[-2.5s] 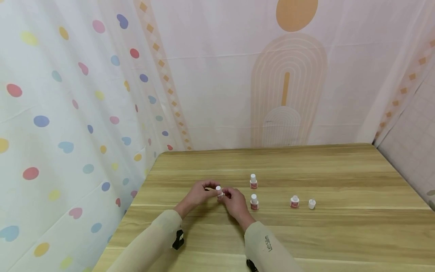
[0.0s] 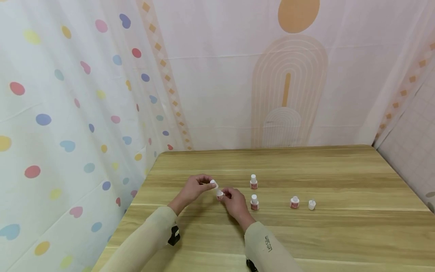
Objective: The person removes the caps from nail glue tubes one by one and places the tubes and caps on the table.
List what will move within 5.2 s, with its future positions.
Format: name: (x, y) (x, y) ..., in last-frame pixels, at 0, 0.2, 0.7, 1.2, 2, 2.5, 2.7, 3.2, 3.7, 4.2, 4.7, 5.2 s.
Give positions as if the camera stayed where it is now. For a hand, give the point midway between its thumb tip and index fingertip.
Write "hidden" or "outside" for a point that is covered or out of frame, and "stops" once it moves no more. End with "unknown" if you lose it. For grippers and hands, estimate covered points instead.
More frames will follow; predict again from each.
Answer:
white brush cap: (213, 184) (213, 184) (211, 184) (208, 187) (206, 190) (206, 192) (206, 193) (205, 193) (205, 189) (207, 187) stops
left hand: (206, 183) (205, 183) (203, 183) (199, 185) (199, 190) (199, 193) (199, 194) (197, 193) (198, 189) (199, 187) stops

